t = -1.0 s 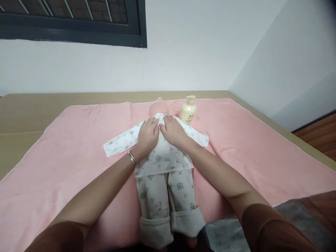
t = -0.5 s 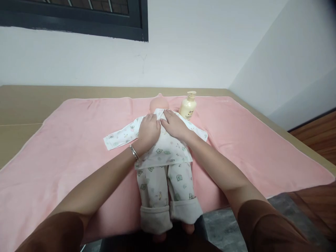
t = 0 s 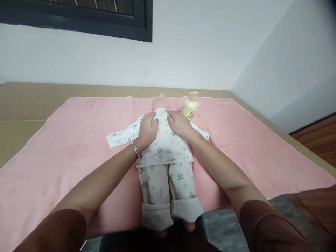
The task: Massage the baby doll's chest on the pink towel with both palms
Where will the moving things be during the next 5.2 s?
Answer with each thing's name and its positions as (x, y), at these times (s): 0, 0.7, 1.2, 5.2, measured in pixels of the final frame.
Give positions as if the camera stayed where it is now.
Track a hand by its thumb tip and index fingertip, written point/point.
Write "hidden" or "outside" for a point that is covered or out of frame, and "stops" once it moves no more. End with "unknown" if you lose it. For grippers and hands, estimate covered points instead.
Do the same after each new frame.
left hand: (156, 120)/(158, 114) (154, 120)/(157, 114) (148, 111)/(152, 107) unknown
right hand: (169, 116)/(167, 113) (161, 121)/(161, 112) (161, 114)/(158, 104) outside/(146, 165)

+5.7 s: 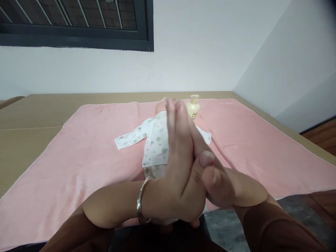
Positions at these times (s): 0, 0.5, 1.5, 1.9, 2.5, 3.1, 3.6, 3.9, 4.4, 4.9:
baby doll in white patterned pajamas: (163, 155) (163, 155) (166, 152) (166, 154) (162, 148) stops

